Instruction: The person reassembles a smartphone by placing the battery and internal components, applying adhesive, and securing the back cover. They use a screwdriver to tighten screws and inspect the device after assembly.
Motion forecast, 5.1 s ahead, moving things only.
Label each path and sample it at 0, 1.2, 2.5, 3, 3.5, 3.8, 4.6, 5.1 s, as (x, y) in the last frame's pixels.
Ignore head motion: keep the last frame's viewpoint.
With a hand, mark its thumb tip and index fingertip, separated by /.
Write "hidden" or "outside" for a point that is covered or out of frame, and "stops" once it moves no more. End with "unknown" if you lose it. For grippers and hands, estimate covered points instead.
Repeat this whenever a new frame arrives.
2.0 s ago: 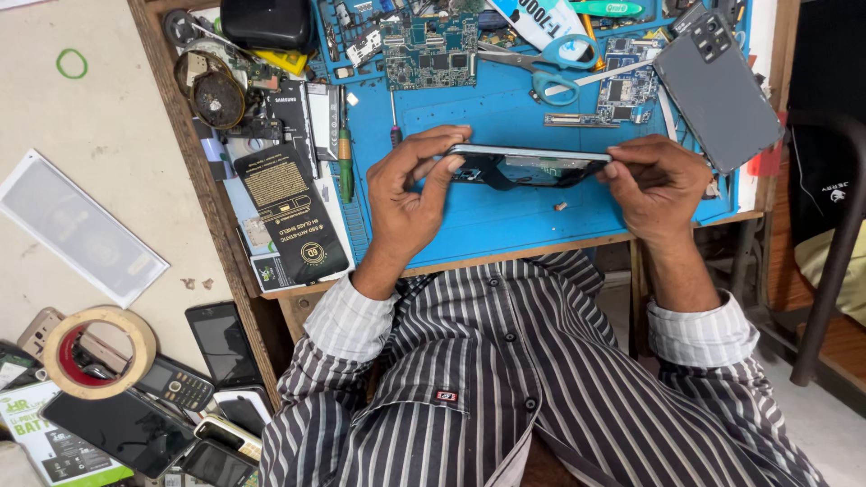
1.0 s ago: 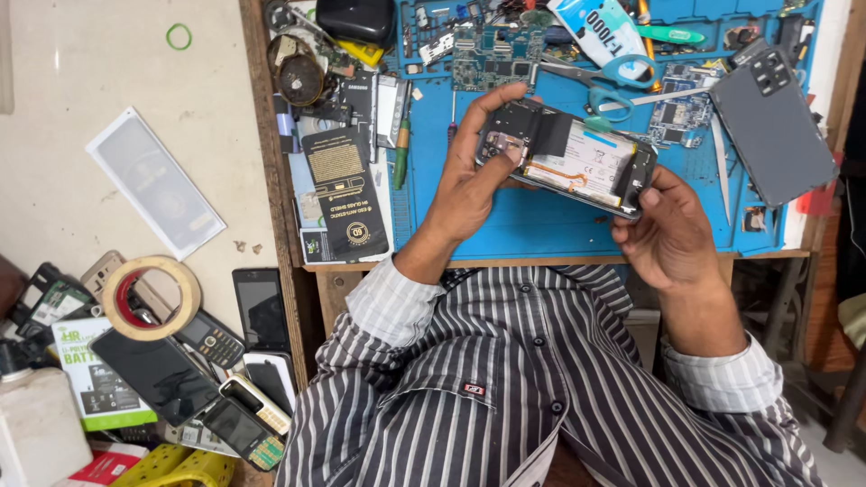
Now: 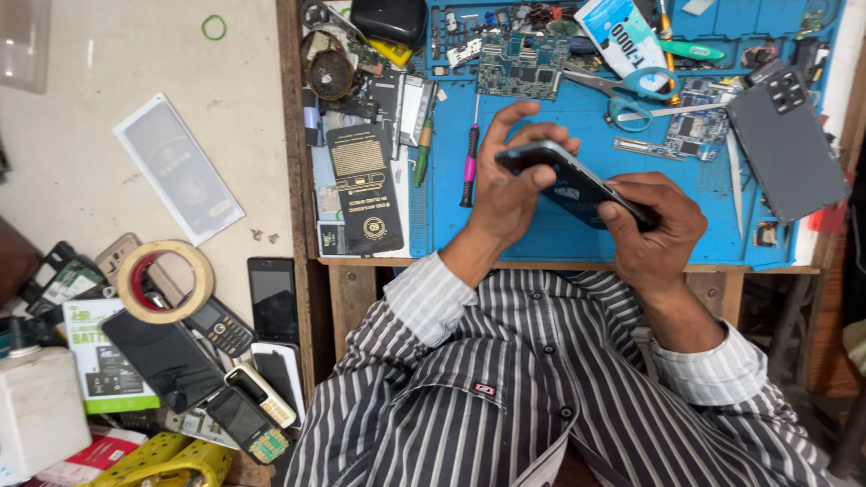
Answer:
smartphone with open back: (575, 187) (556, 197) (595, 198) (594, 199) (583, 180) (568, 172) (546, 150) (538, 143)
left hand: (556, 180)/(543, 117) (589, 194)/(565, 170) (630, 219)/(621, 188) (642, 220)/(637, 182) (621, 182)/(603, 152) (563, 147)/(546, 121) (507, 119)/(491, 95) (492, 107)/(477, 82)
right hand: (599, 202)/(612, 190) (619, 191)/(632, 173) (631, 210)/(639, 187) (636, 199)/(639, 188) (661, 178)/(665, 157) (602, 177)/(618, 161) (634, 186)/(637, 173) (639, 182)/(637, 167)

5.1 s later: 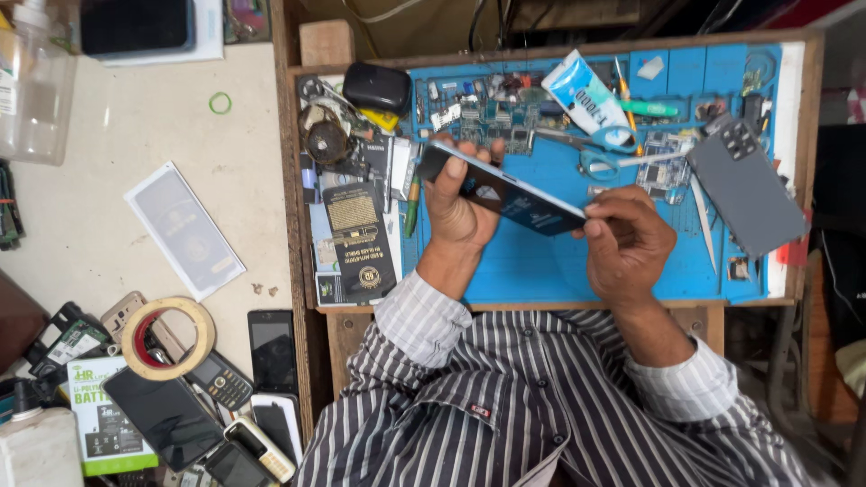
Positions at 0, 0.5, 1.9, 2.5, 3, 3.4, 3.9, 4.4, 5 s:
smartphone with open back: (503, 188) (503, 180) (568, 234) (564, 234) (561, 238) (561, 232) (560, 222) (557, 224) (549, 208)
left hand: (461, 161)/(447, 141) (444, 141)/(445, 134) (566, 230)/(565, 196) (571, 235)/(572, 207) (574, 241)/(577, 213) (563, 230)/(564, 202) (600, 239)/(560, 168) (595, 240)/(563, 171) (589, 228)/(555, 154)
right hand: (594, 215)/(592, 203) (574, 226)/(585, 206) (574, 234)/(593, 202) (607, 232)/(612, 218) (601, 234)/(603, 216) (600, 231)/(601, 214) (591, 214)/(594, 200) (604, 219)/(595, 208) (602, 207)/(596, 195)

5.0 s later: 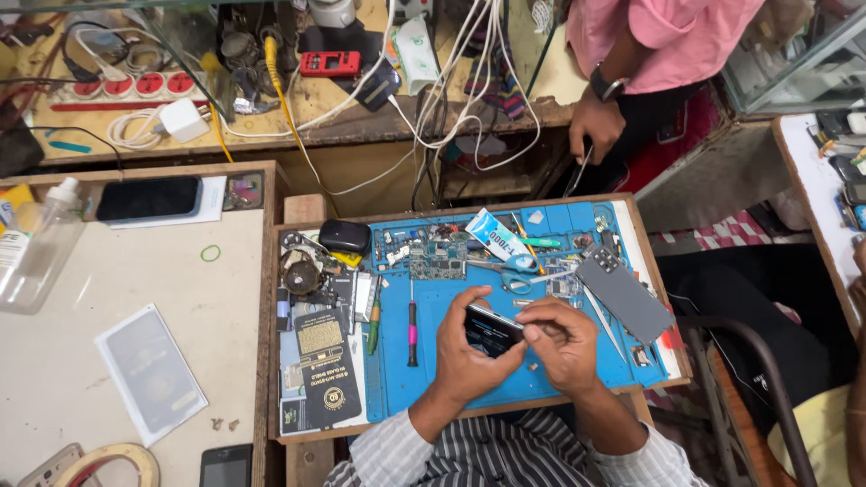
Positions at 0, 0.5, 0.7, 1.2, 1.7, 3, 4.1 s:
smartphone with open back: (492, 331) (483, 332) (484, 333) (480, 337) (477, 339) (472, 338) (470, 332)
left hand: (524, 343)/(488, 290) (483, 310)/(447, 295) (476, 309)/(449, 298) (481, 332)/(469, 303) (474, 327)/(462, 311) (457, 323)/(445, 305) (477, 316)/(458, 298)
right hand: (531, 328)/(525, 320) (511, 336)/(513, 325) (504, 335)/(506, 322) (505, 340)/(508, 329) (505, 344)/(507, 331) (511, 350)/(514, 337) (530, 335)/(522, 324)

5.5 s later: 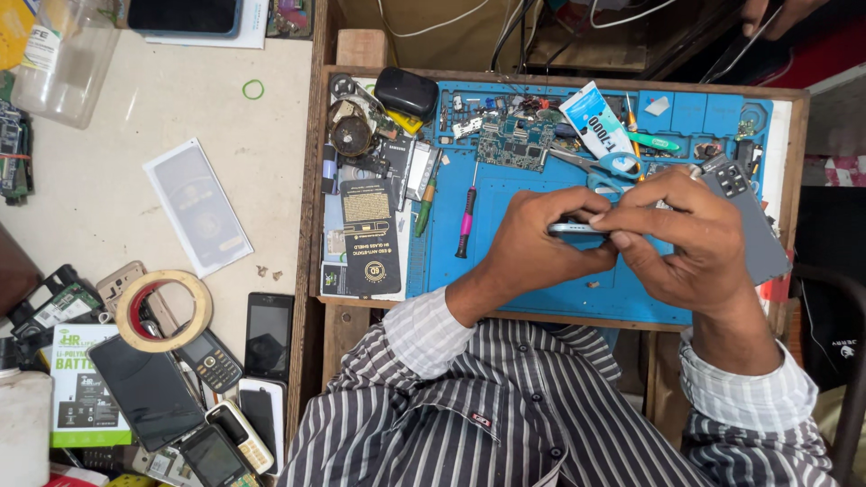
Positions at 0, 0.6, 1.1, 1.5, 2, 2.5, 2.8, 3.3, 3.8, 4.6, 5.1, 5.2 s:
smartphone with open back: (579, 230) (580, 229) (588, 223) (573, 221) (570, 217) (533, 197) (527, 199) (527, 206) (527, 198) (546, 181) stops
left hand: (617, 251)/(610, 222) (617, 262)/(607, 237) (620, 249)/(609, 218) (609, 242)/(593, 213) (606, 242)/(586, 215) (517, 165)/(500, 146) (496, 163)/(485, 147) (505, 181)/(489, 161) (492, 167)/(484, 154) (534, 164)/(522, 134) (533, 160)/(514, 118) (532, 165)/(518, 116)
right hand: (607, 230)/(601, 222) (607, 233)/(599, 221) (638, 213)/(623, 203) (620, 211)/(619, 202) (618, 209)/(620, 201) (594, 233)/(603, 212) (590, 239)/(607, 222) (579, 234)/(590, 224) (587, 241)/(607, 215) (624, 200)/(595, 193) (591, 217)/(578, 197) (589, 222)/(578, 202)

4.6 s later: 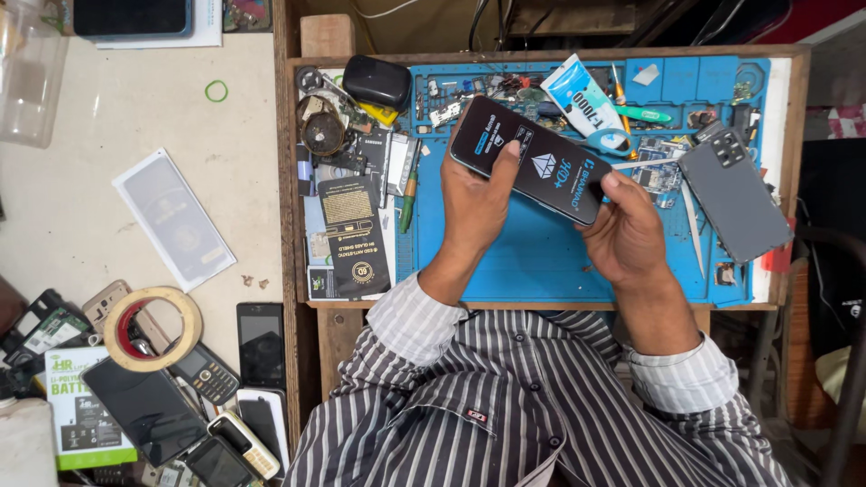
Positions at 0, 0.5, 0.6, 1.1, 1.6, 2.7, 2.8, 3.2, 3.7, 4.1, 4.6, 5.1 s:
smartphone with open back: (530, 160) (535, 158) (537, 157) (572, 203) (582, 223) (588, 182) (600, 188) (601, 202) (598, 226) (591, 235) (564, 237) (553, 232)
left hand: (517, 144)/(503, 111) (513, 141)/(491, 95) (512, 147)/(495, 93) (575, 219)/(591, 168) (586, 243)/(599, 206) (586, 209)/(588, 165) (582, 215)/(585, 160) (572, 218)/(579, 192) (566, 231)/(580, 209) (547, 245)/(577, 230) (538, 282)/(511, 174) (545, 279)/(508, 172)
right hand: (613, 175)/(583, 170) (579, 196)/(566, 175) (578, 200)/(566, 180) (604, 209)/(643, 151) (588, 226)/(606, 202) (599, 195)/(613, 170) (608, 198)/(621, 174) (639, 206)/(667, 180) (597, 237)/(601, 212) (579, 249)/(586, 222) (591, 247)/(585, 245) (573, 244)/(591, 240)

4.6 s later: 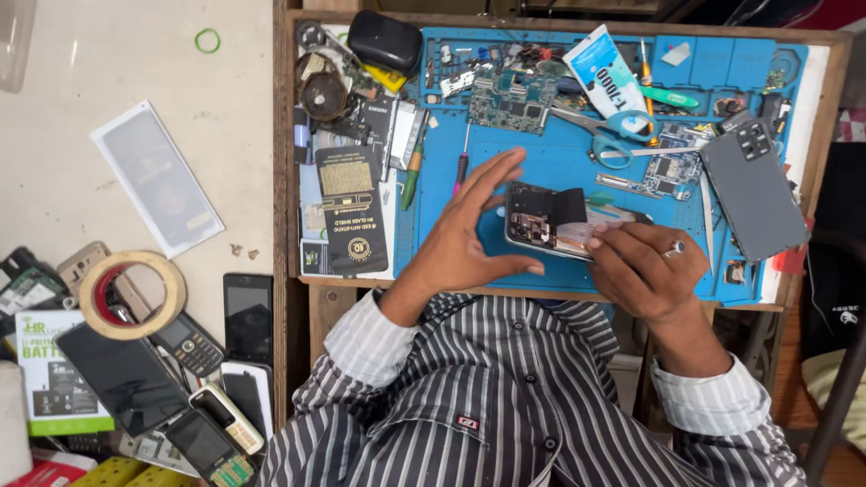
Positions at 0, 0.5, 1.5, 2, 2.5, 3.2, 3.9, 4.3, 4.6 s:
smartphone with open back: (571, 225) (561, 220) (585, 226) (706, 193) (677, 206) (542, 251) (519, 260) stops
pink and black screwdriver: (463, 166) (463, 166) (463, 166) (463, 166) (463, 166) (388, 220) (272, 246) (291, 247) (308, 234)
green-handled tool: (410, 177) (410, 177) (410, 177) (410, 177) (410, 177) (410, 177) (410, 177) (331, 268) hidden
left hand: (541, 274)/(522, 155) (549, 270)/(518, 151) (565, 285)/(546, 153) (544, 305)/(532, 228) (591, 362)/(618, 317) (408, 240)/(402, 217) (313, 244)/(300, 237) (350, 257)/(297, 224) (349, 247)/(307, 205)
right hand: (600, 239)/(595, 237) (580, 234)/(603, 233) (599, 271)/(614, 191) (683, 261)/(726, 185) (661, 261)/(708, 189) (563, 289)/(562, 220) (439, 208)/(403, 192) (411, 229)/(383, 222) (386, 245)/(356, 231)

